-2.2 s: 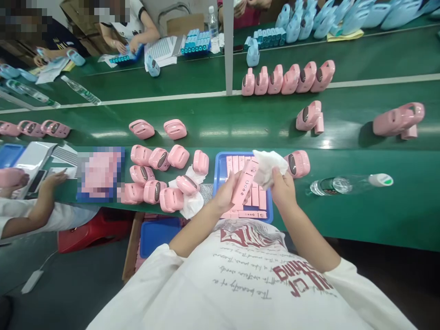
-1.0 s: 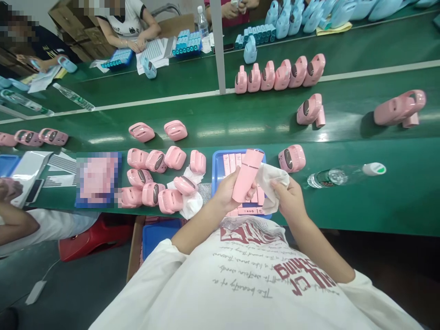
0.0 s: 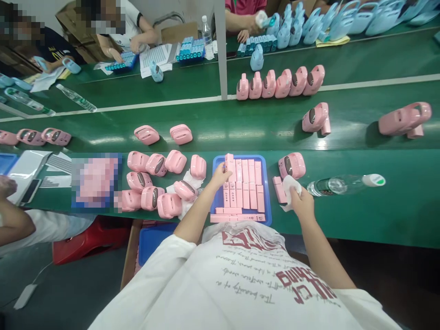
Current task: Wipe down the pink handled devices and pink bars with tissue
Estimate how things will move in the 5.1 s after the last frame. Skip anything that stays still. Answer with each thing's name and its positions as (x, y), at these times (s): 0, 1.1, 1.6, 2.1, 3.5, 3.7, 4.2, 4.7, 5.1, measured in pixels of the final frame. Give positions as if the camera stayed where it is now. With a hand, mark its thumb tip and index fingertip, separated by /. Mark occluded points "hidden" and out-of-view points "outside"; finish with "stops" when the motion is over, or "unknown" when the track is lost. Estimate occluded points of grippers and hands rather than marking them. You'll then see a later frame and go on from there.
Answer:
white tissue: (291, 190) (311, 194) (336, 219) (329, 224) (303, 199) (305, 194) (283, 156) (270, 137) (270, 148)
pink bar: (229, 166) hidden (277, 209) hidden (297, 194) (301, 187) (279, 148) (262, 131) (266, 129)
pink handled device: (291, 166) (291, 166) (291, 166) (291, 166) (292, 164) (292, 165) (261, 125) (253, 123) (253, 123)
pink handled device: (181, 134) (181, 134) (181, 134) (181, 134) (181, 134) (181, 134) (181, 134) (181, 134) (199, 94)
left hand: (231, 173)/(230, 165) (276, 215)/(277, 218) (288, 218)/(290, 217) unknown
right hand: (290, 185)/(287, 188) (324, 191)/(312, 187) (348, 216)/(334, 212) (350, 221)/(337, 214) (290, 193)/(292, 194) (292, 188)/(295, 190) (274, 148)/(279, 152) (269, 126)/(270, 128) (271, 140)/(271, 140)

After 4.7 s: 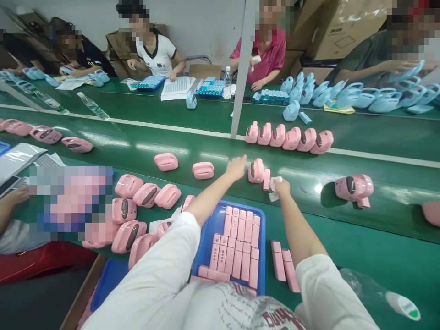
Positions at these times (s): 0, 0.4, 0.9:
white tissue: (274, 188) (273, 204) hidden
pink handled device: (203, 171) (206, 174) (241, 262)
left hand: (238, 170)/(242, 155) (206, 169)/(204, 166) (230, 232)/(228, 213)
right hand: (274, 177)/(275, 178) (275, 196)/(276, 195) (246, 235)/(238, 228)

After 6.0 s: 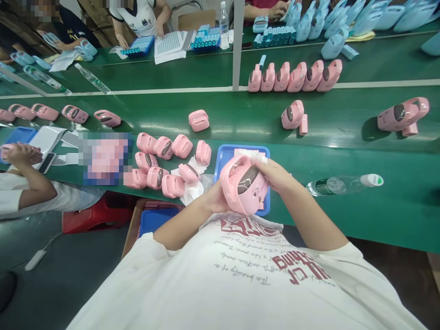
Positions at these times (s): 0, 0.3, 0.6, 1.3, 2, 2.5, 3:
white tissue: (252, 156) (256, 159) (259, 150) (248, 173) (289, 160) (310, 153) (329, 159)
pink handled device: (244, 185) (248, 185) (248, 177) (246, 163) (253, 183) (294, 152) (300, 156)
pink handled device: (199, 120) (199, 120) (199, 120) (199, 120) (199, 120) (199, 120) (212, 109)
left hand: (242, 167)/(260, 177) (238, 170)/(253, 176) (250, 190)/(243, 169) (234, 162)/(245, 165) (241, 178)/(250, 177) (235, 146)/(229, 141) (208, 115)/(204, 117)
right hand: (251, 159)/(239, 163) (248, 159)/(248, 162) (254, 157)/(243, 152) (234, 191)/(224, 187) (267, 161)/(245, 164) (292, 147)/(304, 150) (323, 156)/(321, 154)

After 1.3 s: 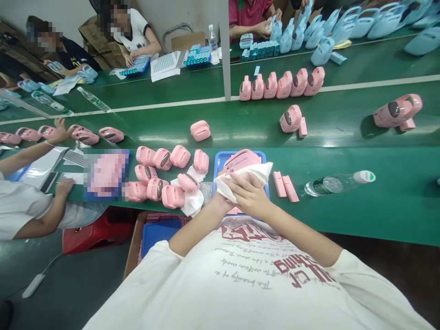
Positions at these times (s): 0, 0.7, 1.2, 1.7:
white tissue: (244, 179) (283, 163) (303, 155) (321, 160)
pink handled device: (241, 170) (249, 188) (288, 156) (294, 159)
pink handled device: (200, 130) (200, 130) (200, 130) (206, 120)
left hand: (229, 169)/(241, 171) (237, 184)/(246, 183) (231, 154)/(225, 149) (204, 126)/(200, 127)
right hand: (231, 197)/(222, 194) (261, 167)/(241, 170) (285, 151)/(298, 153) (315, 157)/(313, 155)

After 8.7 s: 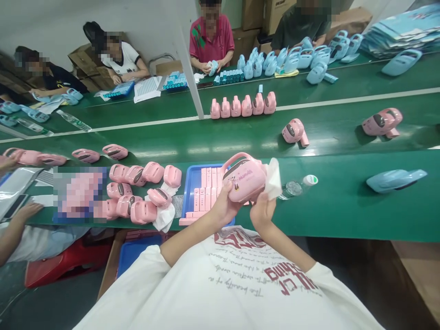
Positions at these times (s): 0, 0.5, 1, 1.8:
white tissue: (274, 179) (239, 191) (260, 206) (249, 191)
pink handled device: (245, 178) (238, 175) (234, 188) (213, 143)
left hand: (231, 179)/(241, 176) (223, 173)/(234, 172) (231, 192)/(229, 185) (218, 151)/(208, 147)
right hand: (259, 194)/(267, 172) (238, 200)/(233, 189) (255, 193)/(255, 192) (240, 177)/(241, 179)

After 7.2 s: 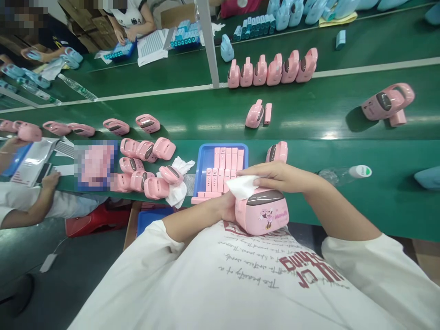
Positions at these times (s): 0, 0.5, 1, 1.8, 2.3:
white tissue: (242, 186) (257, 152) (249, 174) (272, 163) (299, 184)
pink handled device: (262, 210) (254, 185) (261, 188) (270, 192) (285, 185)
left hand: (261, 183)/(261, 196) (248, 164)/(265, 174) unknown
right hand: (253, 184)/(235, 177) (274, 161)/(254, 148) (251, 197)/(243, 185) (271, 175)/(271, 169) (290, 184)/(300, 185)

